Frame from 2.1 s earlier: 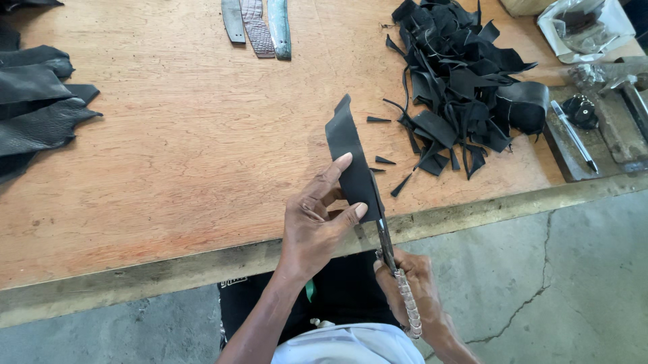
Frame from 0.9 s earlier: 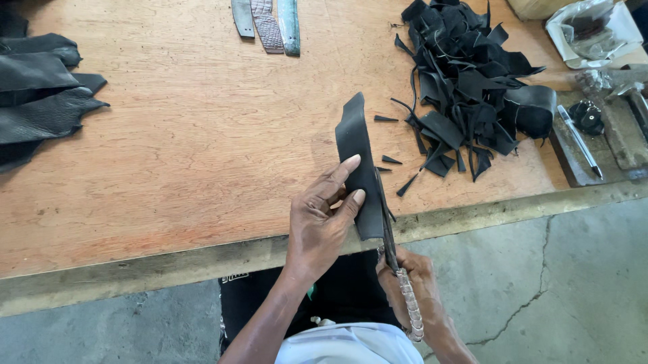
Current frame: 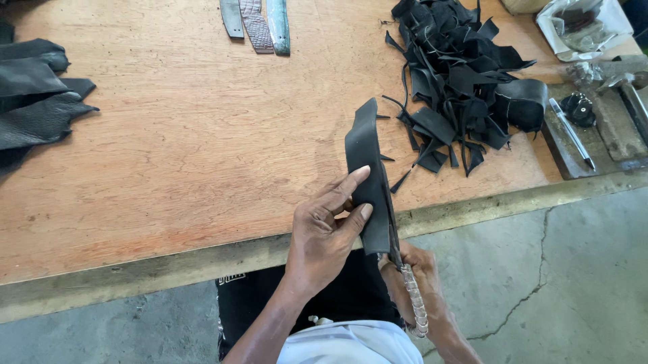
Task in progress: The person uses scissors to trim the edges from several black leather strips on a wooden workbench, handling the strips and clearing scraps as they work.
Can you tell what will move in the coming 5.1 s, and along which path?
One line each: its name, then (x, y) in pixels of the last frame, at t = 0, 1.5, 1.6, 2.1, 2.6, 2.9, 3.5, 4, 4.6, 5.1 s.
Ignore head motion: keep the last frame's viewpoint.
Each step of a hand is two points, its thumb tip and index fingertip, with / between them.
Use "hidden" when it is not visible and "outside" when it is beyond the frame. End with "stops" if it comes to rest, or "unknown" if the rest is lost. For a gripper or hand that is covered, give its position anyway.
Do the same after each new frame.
metal scissors with wrapped handles: (396, 248) (406, 261) (406, 260) (409, 268) (407, 266) (399, 261) (403, 252) (393, 249) (396, 249) (398, 231)
long black leather strip: (368, 179) (379, 201) (380, 201) (379, 202) (379, 207) (374, 209) (384, 224) (373, 236) (378, 245) (383, 240)
left hand: (372, 211)/(367, 169) (379, 213)/(374, 171) (380, 213)/(374, 170) (375, 200)/(367, 155) (378, 205)/(371, 158) (375, 202)/(368, 161) (384, 218)/(380, 172) (373, 211)/(367, 166) (377, 221)/(370, 174) (385, 201)/(379, 151)
right hand: (383, 263)/(387, 271) (380, 266)/(388, 276) (382, 266)/(387, 274) (391, 261)/(389, 269) (395, 263)/(384, 266) (381, 267)/(377, 273) (393, 255)/(375, 249) (383, 261)/(381, 266) (385, 264)/(380, 264) (379, 236)/(380, 241)

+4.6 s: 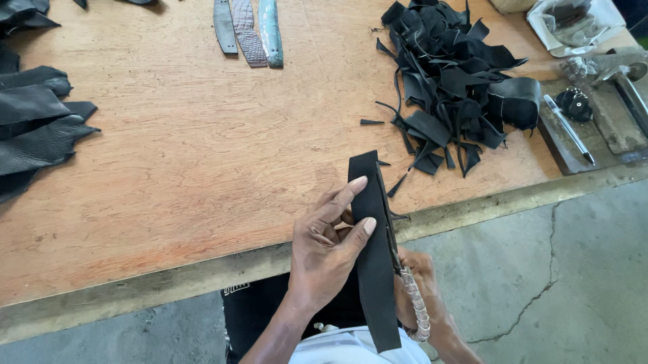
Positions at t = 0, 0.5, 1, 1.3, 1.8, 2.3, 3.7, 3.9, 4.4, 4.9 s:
metal scissors with wrapped handles: (396, 253) (396, 234) (394, 171) (379, 148) (397, 88) (413, 120) (389, 265) (386, 266) (382, 264) (403, 258)
long black leather strip: (375, 250) (377, 244) (377, 173) (316, 160) hidden hidden hidden hidden hidden hidden
irregular black leather piece: (23, 104) (23, 104) (23, 104) (23, 104) (23, 104) (23, 104) (285, 236) (284, 250) (280, 252) (324, 188)
left hand: (372, 226)/(363, 180) (378, 206)/(369, 157) (385, 137)/(378, 84) (317, 137)/(321, 114) (266, 108)/(240, 55) (386, 118)/(400, 104) (347, 183)/(347, 183) (352, 201)/(357, 199) (352, 207)/(354, 202) (327, 98)/(330, 72)
right hand: (385, 268)/(381, 269) (377, 240)/(379, 245) (396, 182)/(396, 180) (361, 168)/(371, 191) (377, 97)/(381, 113) (380, 124)/(390, 148) (379, 291)/(380, 297) (378, 288)/(381, 295) (372, 284)/(383, 297) (385, 279)/(396, 298)

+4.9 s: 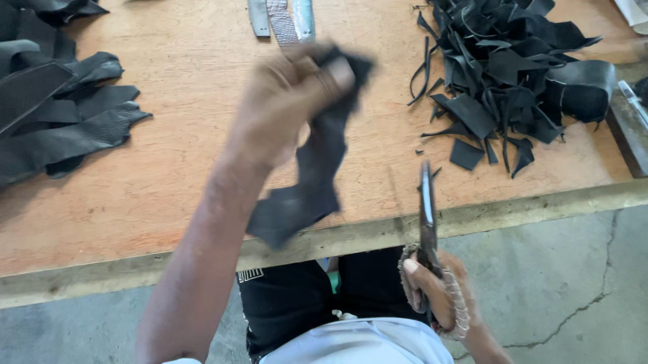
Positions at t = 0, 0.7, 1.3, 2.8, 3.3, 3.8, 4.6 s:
metal scissors with wrapped handles: (428, 243) (381, 259) (379, 268) (406, 243) (383, 266) (387, 271) (392, 255)
irregular black leather piece: (319, 162) (270, 163) (267, 156) (316, 191) (364, 142) (352, 166) (349, 193)
left hand: (344, 75)/(351, 48) (192, 205)/(163, 183) (279, 170)/(252, 156) (335, 167)/(334, 147) (325, 139)/(309, 128) (329, 161)/(311, 142) (351, 207)/(338, 160)
right hand: (407, 263)/(417, 282) (369, 280)/(386, 301) (365, 285)/(382, 308) (402, 268)/(408, 295) (383, 293)/(380, 310) (381, 298)/(385, 315) (376, 271)/(395, 286)

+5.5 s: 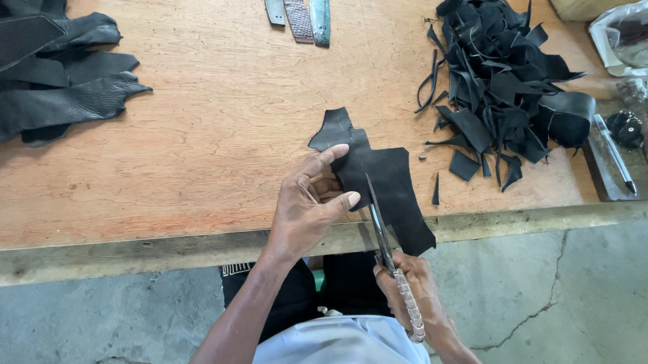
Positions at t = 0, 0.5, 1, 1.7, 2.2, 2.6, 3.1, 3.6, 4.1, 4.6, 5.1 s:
metal scissors with wrapped handles: (385, 248) (384, 250) (393, 244) (395, 235) (398, 234) (398, 227) (403, 205) (395, 203) (400, 182) (399, 166) (396, 155)
irregular black leather piece: (373, 179) (370, 174) (375, 178) (377, 167) (382, 164) (386, 153) (389, 144) (384, 141) (386, 140) (387, 127) (383, 124)
left hand: (357, 198)/(346, 148) (360, 189)/(350, 151) (371, 201)/(362, 158) (375, 189)/(362, 140) (382, 190)/(367, 139) (379, 159)/(367, 111) (385, 157)/(374, 108) (379, 133)/(366, 82) (387, 136)/(372, 79) (388, 127)/(374, 62) (392, 130)/(384, 58)
right hand: (380, 271)/(383, 282) (374, 271)/(384, 283) (385, 265)/(384, 275) (384, 259)/(385, 271) (388, 252)/(391, 268) (382, 242)/(390, 260) (389, 227)/(389, 238) (383, 221)/(386, 239) (380, 205)/(384, 220) (377, 191)/(378, 205) (387, 177)/(375, 188)

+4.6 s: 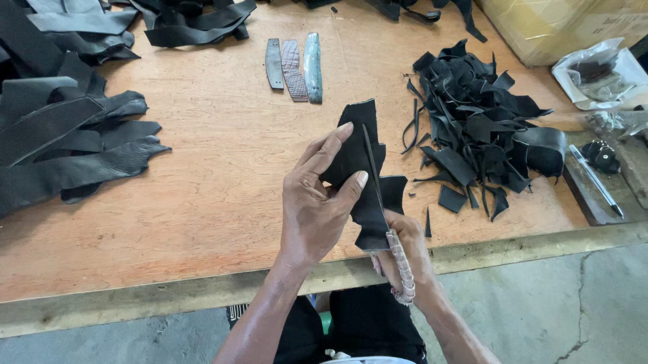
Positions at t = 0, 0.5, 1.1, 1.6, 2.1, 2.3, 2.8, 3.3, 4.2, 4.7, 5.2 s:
metal scissors with wrapped handles: (382, 206) (379, 197) (369, 172) (370, 149) (394, 253) (391, 260) (384, 271) (386, 270) (375, 288) (367, 290) (370, 279)
irregular black leather piece: (361, 174) (357, 172) (350, 153) (344, 157) (306, 230) (309, 239) (300, 248) (303, 248) (281, 224) (296, 204) (332, 214)
left hand: (363, 174)/(346, 124) (366, 176)/(352, 121) (359, 163)/(356, 118) (354, 160)/(354, 117) (322, 233)/(342, 207) (327, 254)/(344, 224) (318, 265)/(338, 237) (322, 267)/(341, 238) (265, 233)/(258, 231) (290, 228)/(284, 196) (339, 251)/(317, 197)
right hand: (364, 230)/(367, 243) (374, 217)/(364, 228) (359, 187)/(349, 195) (362, 162)/(360, 179) (387, 277)/(410, 280) (384, 290)/(406, 291) (383, 305)/(394, 302) (384, 297)/(398, 300) (368, 314)/(388, 332) (359, 315)/(368, 329) (360, 302)/(372, 324)

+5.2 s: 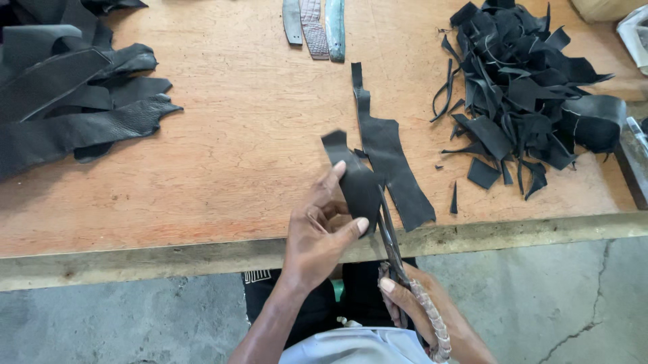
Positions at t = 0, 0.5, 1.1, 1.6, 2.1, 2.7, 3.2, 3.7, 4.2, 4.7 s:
irregular black leather piece: (357, 184) (355, 180) (357, 185) (358, 181) (358, 181) (374, 193) (377, 193) (369, 205) (374, 210) (371, 217)
left hand: (364, 224)/(341, 165) (367, 223)/(353, 177) (371, 222)/(355, 176) (373, 222)/(357, 175) (372, 216)/(359, 175) (386, 228)/(375, 183) (381, 218)/(372, 177) (374, 216)/(366, 181) (379, 222)/(373, 184) (375, 226)/(367, 188)
right hand: (382, 278)/(392, 299) (385, 281)/(392, 294) (376, 274)/(391, 291) (387, 280)/(390, 293) (385, 284)/(391, 295) (397, 283)/(402, 292) (385, 274)/(390, 287) (386, 285)/(394, 296) stops

